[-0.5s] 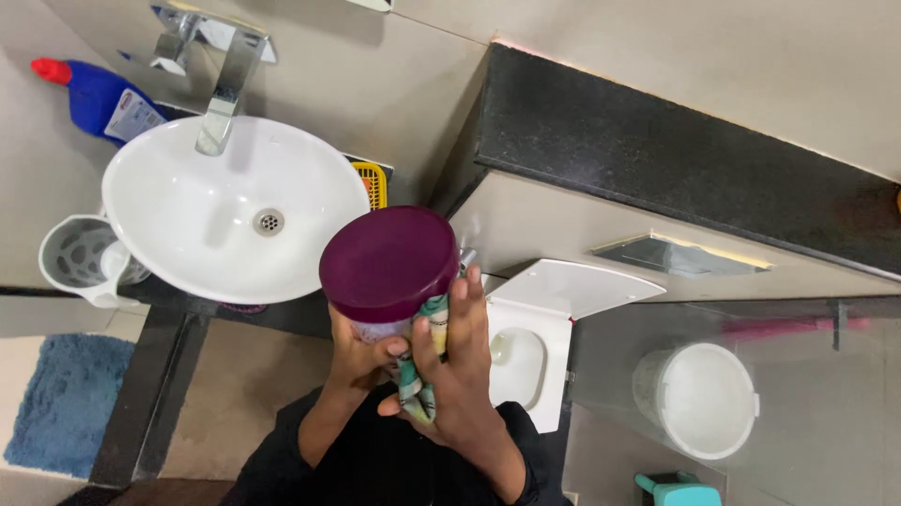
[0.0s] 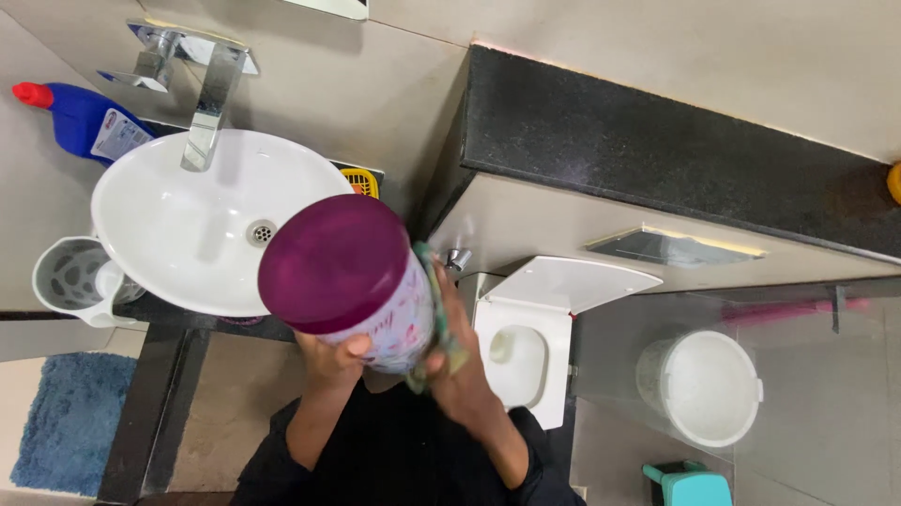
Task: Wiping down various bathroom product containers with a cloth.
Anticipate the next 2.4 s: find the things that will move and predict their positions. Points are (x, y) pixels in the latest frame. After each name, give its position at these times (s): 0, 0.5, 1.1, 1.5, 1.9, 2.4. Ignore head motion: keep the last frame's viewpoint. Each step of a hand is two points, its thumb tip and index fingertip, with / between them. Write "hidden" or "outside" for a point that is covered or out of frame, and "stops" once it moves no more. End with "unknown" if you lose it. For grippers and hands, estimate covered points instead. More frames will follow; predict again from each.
floral container with purple lid: (349, 281) (388, 303) (354, 264) (397, 345) (394, 325) (366, 289)
green and yellow patterned cloth: (436, 323) (456, 290) (415, 334) (438, 267) (458, 365) (425, 340)
left hand: (368, 345)/(314, 266) (396, 369)/(351, 277) (342, 323)/(338, 257) (370, 370)/(364, 266) (335, 370)/(368, 260) (376, 357)/(344, 271)
right hand: (437, 354)/(434, 269) (468, 326)/(434, 243) (403, 427)/(429, 301) (476, 359)/(451, 237) (408, 428)/(419, 293) (376, 370)/(441, 281)

